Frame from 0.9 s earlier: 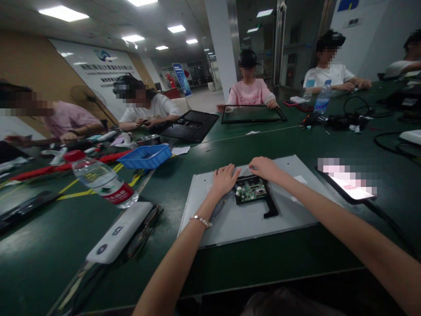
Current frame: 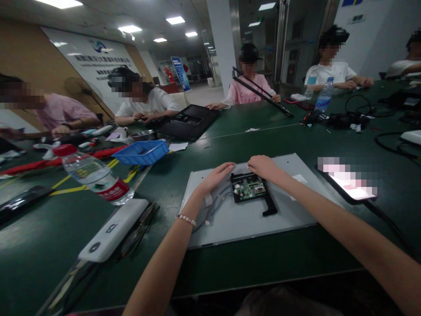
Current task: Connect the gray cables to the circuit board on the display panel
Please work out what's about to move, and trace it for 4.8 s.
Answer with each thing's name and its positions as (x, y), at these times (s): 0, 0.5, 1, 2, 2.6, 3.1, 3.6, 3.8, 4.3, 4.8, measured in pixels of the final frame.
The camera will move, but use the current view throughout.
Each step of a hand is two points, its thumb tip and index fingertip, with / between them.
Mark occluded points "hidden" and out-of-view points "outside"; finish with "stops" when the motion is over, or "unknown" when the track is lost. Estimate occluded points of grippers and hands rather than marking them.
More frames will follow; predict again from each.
short white tape strip: hidden hidden hidden hidden (286, 183) (286, 183) (269, 188) stops
small white tape piece: (246, 167) (245, 169) (239, 174) stops
left hand: (232, 169)/(237, 166) (234, 178)/(237, 175) (234, 178)/(237, 175) (235, 177)/(237, 175) (235, 177)/(238, 175) (235, 177)/(238, 175) (235, 178)/(238, 175) (235, 178)/(238, 175) (235, 178)/(238, 175) (217, 177)/(219, 174)
right hand: (250, 167)/(250, 168) (246, 167)/(246, 169) (242, 174)/(240, 176) (250, 168)/(247, 169) (285, 179)/(282, 173) (286, 179)/(283, 179) (271, 189)/(266, 188) (270, 190)/(265, 186) (271, 184)/(266, 183) (272, 183)/(266, 183)

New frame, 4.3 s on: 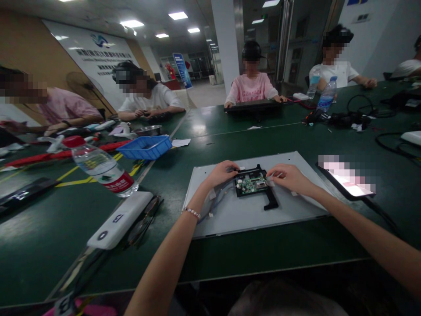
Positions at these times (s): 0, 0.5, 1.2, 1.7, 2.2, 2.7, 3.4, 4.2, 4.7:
long white tape strip: hidden (211, 190) (213, 187) (222, 197) (221, 198) (221, 201) (223, 202) (221, 199) (220, 197)
left hand: (237, 172)/(240, 170) (220, 171)/(221, 169) (207, 177)/(208, 178) (217, 188)/(214, 190) (219, 185)/(219, 184) (224, 191)/(224, 191) (224, 201)/(221, 197) (214, 193)/(216, 194) (210, 190)/(210, 190)
right hand: (272, 179)/(267, 178) (273, 177)/(267, 177) (273, 179)/(267, 179) (274, 178)/(267, 178) (252, 195)/(243, 189) (230, 222)/(226, 213) (231, 223)/(224, 214) (232, 219)/(229, 217) (233, 221)/(233, 220)

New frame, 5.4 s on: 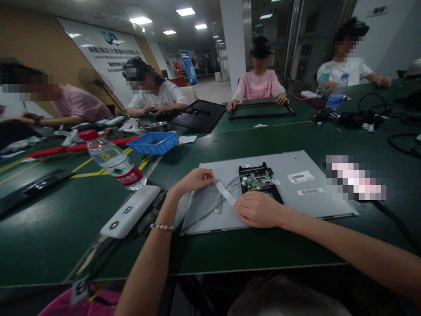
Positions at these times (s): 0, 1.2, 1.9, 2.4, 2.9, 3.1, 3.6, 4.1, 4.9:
long white tape strip: (226, 193) (225, 193) (209, 183) (213, 176) stops
short white tape strip: (276, 183) (276, 183) (276, 183) (276, 182) (276, 182) (280, 180) (287, 174) stops
small white tape piece: (247, 165) (247, 165) (247, 165) (247, 165) (247, 165) (247, 165) (247, 165) (248, 165) (261, 160)
left hand: (215, 180)/(213, 182) (220, 183)/(223, 185) (208, 174)/(214, 174) (216, 172)/(222, 169) (226, 178)/(232, 175) stops
right hand: (239, 217)/(238, 216) (238, 218)/(237, 217) (236, 225)/(226, 214) (262, 172)/(257, 167) (277, 184)/(274, 182) (283, 177)/(282, 179) (273, 161)/(269, 158) (250, 165)/(249, 167) (264, 154)/(260, 155)

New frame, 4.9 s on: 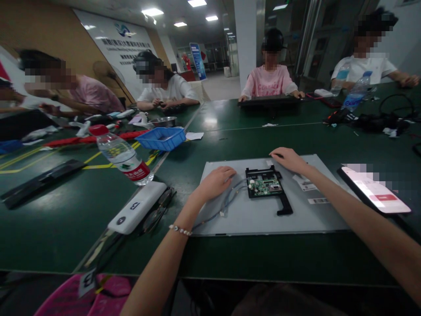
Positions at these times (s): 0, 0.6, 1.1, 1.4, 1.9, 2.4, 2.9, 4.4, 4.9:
small white tape piece: (270, 162) (269, 161) (271, 161) (272, 161) (272, 162) (272, 162) (274, 163) (260, 166) (259, 167)
left hand: (232, 179)/(238, 175) (231, 179)/(238, 175) (242, 177)/(249, 169) (255, 169)/(254, 158) (256, 194)/(253, 164) stops
right hand: (273, 155)/(269, 156) (271, 163)/(267, 157) (273, 163)/(268, 160) (273, 163)/(269, 160) (272, 163)/(270, 160) (272, 162)/(269, 160) (274, 163)/(270, 161) (260, 165)/(256, 165) (259, 168)/(255, 170)

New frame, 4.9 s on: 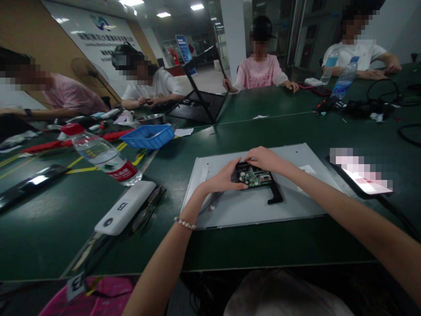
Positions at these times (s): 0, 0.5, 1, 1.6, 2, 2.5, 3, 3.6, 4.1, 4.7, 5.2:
long white tape strip: (204, 173) (204, 173) (204, 173) (204, 173) (204, 173) (204, 173) (204, 173) (204, 173) (204, 173) (204, 173) (197, 182)
short white tape strip: hidden hidden hidden (289, 171) (287, 170) (275, 173) (275, 177) stops
right hand: (248, 162)/(245, 164) (247, 162)/(244, 164) (253, 157)/(249, 157) (286, 167)/(284, 163) (288, 171)/(284, 169) (278, 173)/(276, 172) (276, 178)/(273, 177) (276, 178)/(273, 175) (277, 176)/(274, 174) (277, 172)/(272, 172) (274, 174)/(270, 174)

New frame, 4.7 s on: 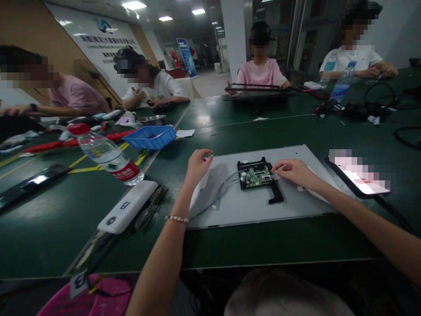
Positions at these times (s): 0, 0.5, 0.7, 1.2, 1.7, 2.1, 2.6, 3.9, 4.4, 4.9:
long white tape strip: (204, 180) (202, 179) (207, 173) (222, 188) (221, 189) (221, 192) (218, 191) (225, 190) stops
left hand: (214, 157)/(213, 153) (209, 171)/(209, 170) (208, 165)/(208, 166) (221, 181)/(222, 178) (224, 178)/(226, 173) (226, 191)/(226, 180) (224, 186)/(226, 182) (228, 187)/(227, 183) (219, 186)/(218, 185) (213, 181)/(213, 182)
right hand: (277, 172)/(273, 172) (275, 174)/(271, 174) (274, 174)/(271, 174) (274, 175)/(270, 174) (267, 178)/(257, 174) (234, 208)/(229, 204) (232, 208)/(228, 208) (235, 206)/(231, 206) (235, 206)/(230, 203) (236, 205)/(234, 203)

